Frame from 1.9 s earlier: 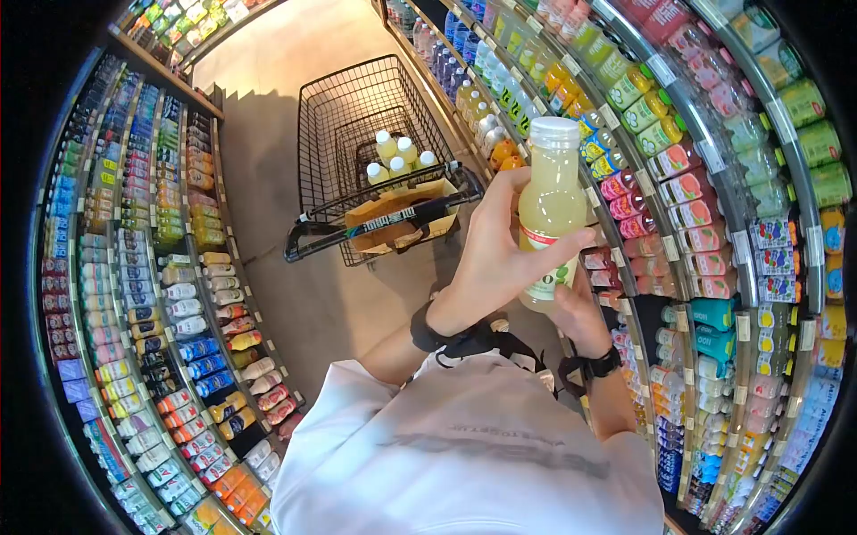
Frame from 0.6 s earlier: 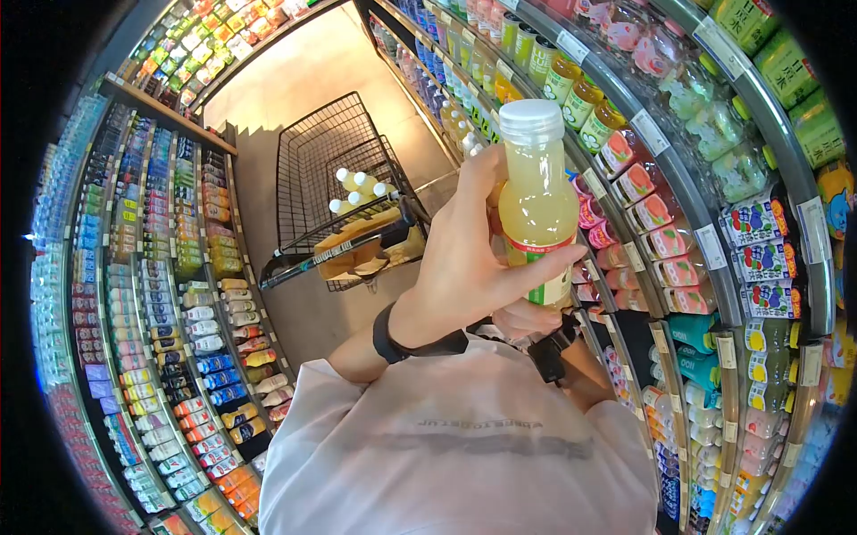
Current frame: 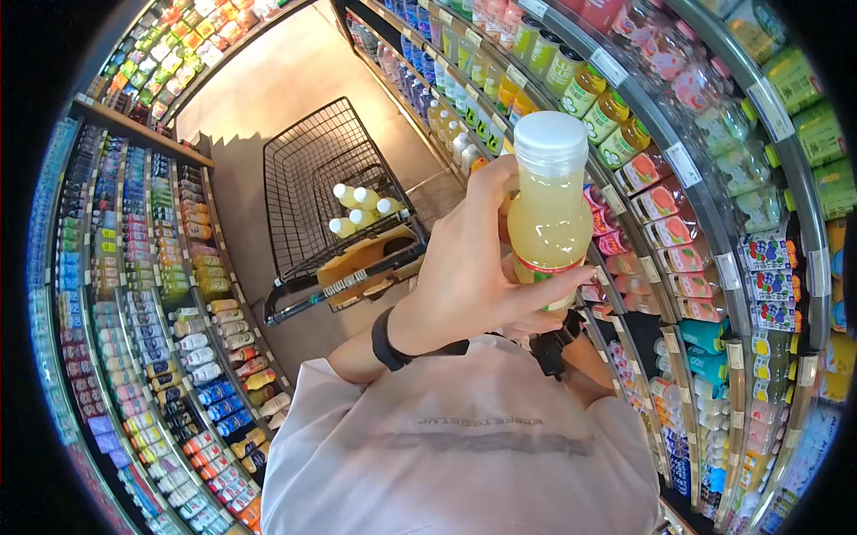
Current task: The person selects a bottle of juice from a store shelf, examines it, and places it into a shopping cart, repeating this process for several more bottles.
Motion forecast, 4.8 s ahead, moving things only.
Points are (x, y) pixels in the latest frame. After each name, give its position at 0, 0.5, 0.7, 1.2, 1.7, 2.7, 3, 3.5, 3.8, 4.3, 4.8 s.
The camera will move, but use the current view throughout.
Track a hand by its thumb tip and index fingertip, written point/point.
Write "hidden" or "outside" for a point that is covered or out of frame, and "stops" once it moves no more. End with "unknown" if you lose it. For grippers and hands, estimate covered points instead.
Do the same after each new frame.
pale yellow juice bottle with white cap: (549, 221) (269, 170) (263, 164) (322, 209) (329, 211) stops
pale yellow juice bottle with white cap: hidden hidden hidden hidden hidden hidden hidden hidden (649, 339) (648, 358) (587, 365)
left hand: (581, 277)/(531, 160) (277, 139)/(268, 133) (274, 148)/(265, 146) (323, 201)/(317, 197) (323, 201)/(321, 200) (366, 286)/(359, 267) (394, 325)/(386, 307) (381, 328)/(375, 311) (405, 318)/(395, 299) (500, 313)/(498, 300) (557, 408)/(586, 354)
right hand: (576, 244)/(494, 258) (383, 188)/(384, 186) (387, 188)/(385, 193) (430, 203)/(424, 212) (501, 244)/(489, 246) (654, 328)/(649, 327) (663, 322)/(657, 321) (659, 320)/(657, 320) (654, 334)/(665, 340) (639, 361)/(656, 356) (594, 376)/(607, 353)

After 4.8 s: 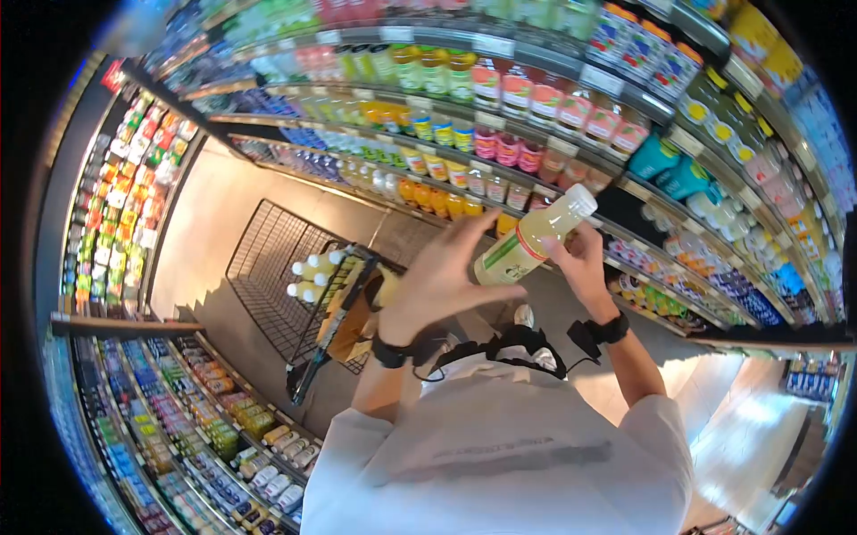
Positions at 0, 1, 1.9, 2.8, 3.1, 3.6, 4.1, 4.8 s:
pale yellow juice bottle with white cap: (533, 238) (256, 216) (201, 234) (235, 208) (216, 225) (178, 257) (184, 252) (182, 247)
left hand: (514, 280)/(498, 216) (303, 217)/(241, 197) (237, 210)/(207, 220) (278, 185)/(238, 187) (236, 214)/(203, 193) (171, 256)/(165, 241) (168, 255)/(165, 241) (166, 246)/(163, 237)
right hand: (544, 240)/(546, 218) (478, 165)/(498, 110) (570, 221)/(577, 223) (348, 198)/(326, 195) (280, 243)/(274, 202) (202, 264)/(216, 240) (214, 265)/(220, 220) (228, 263)/(220, 210)

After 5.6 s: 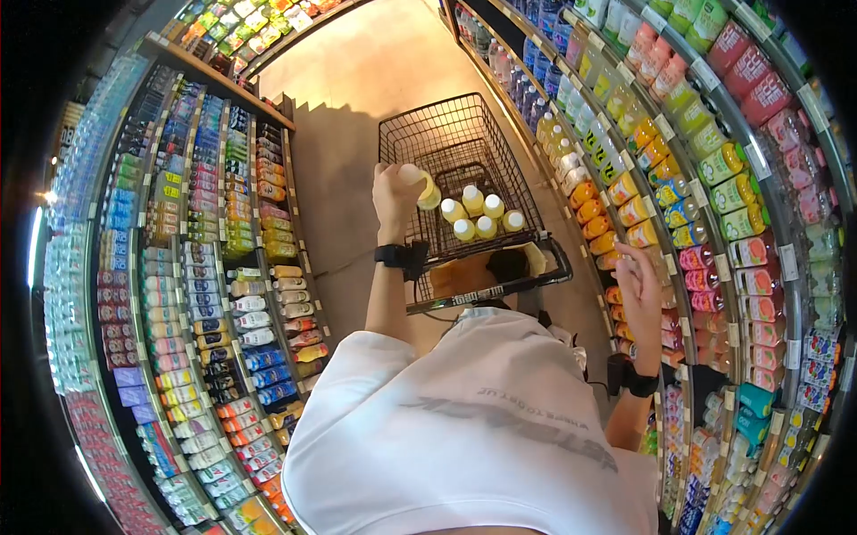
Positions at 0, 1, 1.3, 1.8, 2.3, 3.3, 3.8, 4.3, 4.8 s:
pale yellow juice bottle with white cap: (422, 189) (445, 236) stops
pale yellow juice bottle with white cap: hidden hidden hidden hidden hidden (699, 418) (702, 411) (701, 405) (637, 389)
left hand: (421, 181)/(407, 173) (445, 237)/(441, 226) (430, 215)/(424, 219) (437, 283)/(428, 273) (463, 353)/(453, 346) (649, 358)/(648, 348) (676, 442)/(713, 401) (669, 436)/(708, 374) (656, 382)/(662, 330)
right hand: (620, 265)/(619, 250) (596, 301)/(594, 296) (671, 357)/(665, 352) (714, 370)/(713, 368) (718, 359)/(720, 358) (692, 423)/(708, 418) (708, 425)/(721, 399) (683, 434)/(708, 384) (603, 409)/(659, 377)

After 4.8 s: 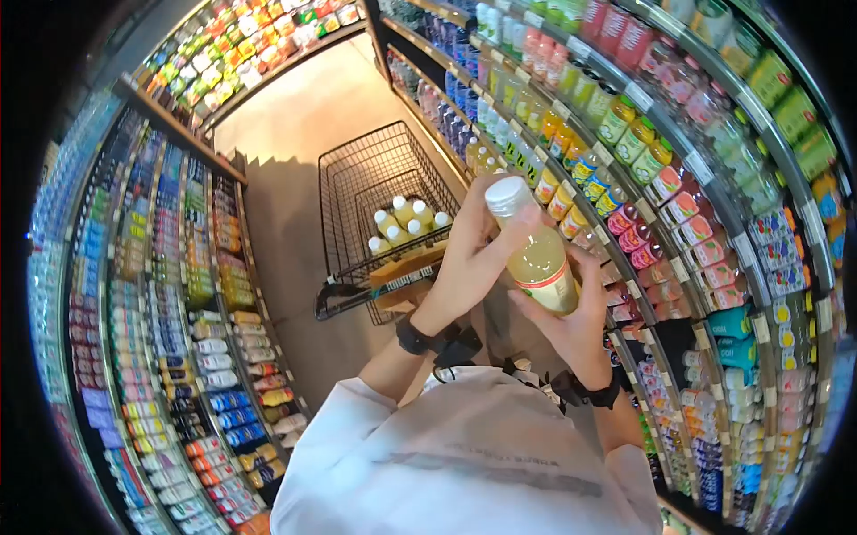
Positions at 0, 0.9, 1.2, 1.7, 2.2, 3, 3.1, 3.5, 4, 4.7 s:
pale yellow juice bottle with white cap: (534, 250) (387, 241) (394, 254) (484, 250) (595, 236) (584, 201) (560, 185) (458, 126) (388, 111) (312, 159)
left hand: (531, 212)/(527, 182) (297, 195)/(358, 172) (271, 217)/(352, 175) (433, 189)/(436, 179) (581, 154)/(575, 165) (563, 112)/(556, 122) (541, 101)/(533, 111) (431, 49)/(425, 59) (342, 55)/(346, 61) (319, 144)/(307, 151)
right hand: (518, 296)/(560, 245) (413, 302)/(464, 238) (429, 322)/(460, 257) (555, 300)/(518, 269) (585, 290)/(650, 253) (589, 263)/(630, 210) (593, 240)/(606, 192) (505, 182)/(507, 157) (425, 163)/(453, 137) (455, 161)/(455, 159)

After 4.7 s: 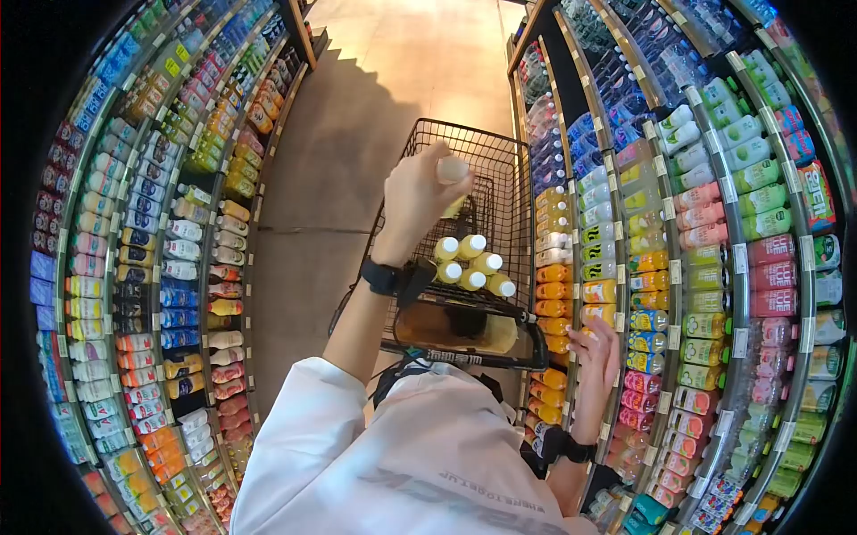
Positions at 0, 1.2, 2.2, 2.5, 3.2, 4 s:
pale yellow juice bottle with white cap: (453, 187) (416, 255) stops
left hand: (475, 175)/(449, 166) (420, 254)/(409, 245) (497, 467)/(493, 456) (419, 450)/(418, 443) (414, 476)/(412, 473) (432, 481)/(429, 478)
right hand: (605, 339)/(600, 320) (594, 407)/(591, 395) (563, 510)/(560, 504) (567, 505)/(566, 500) (620, 465)/(619, 465) (611, 469)/(607, 474)

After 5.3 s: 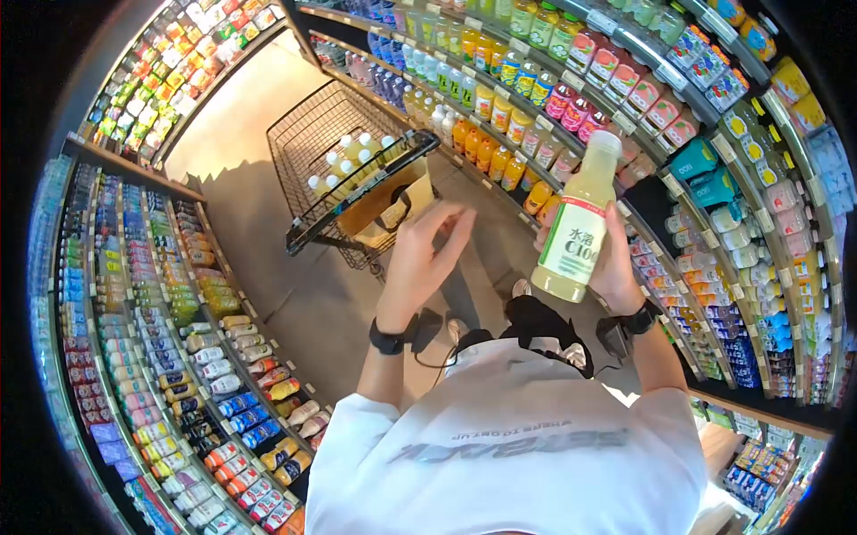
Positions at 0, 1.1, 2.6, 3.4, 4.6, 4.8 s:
pale yellow juice bottle with white cap: (577, 221) (442, 38) (309, 7) (339, 10) (320, 55) (323, 91)
left hand: (468, 221)/(466, 215) outside outside outside (324, 39)/(308, 37) (321, 77)/(310, 75)
right hand: (612, 203)/(562, 194) (493, 38)/(445, 87) (377, 11)/(323, 50) (390, 10)/(345, 52) (385, 54)/(384, 56) (422, 57)/(419, 64)

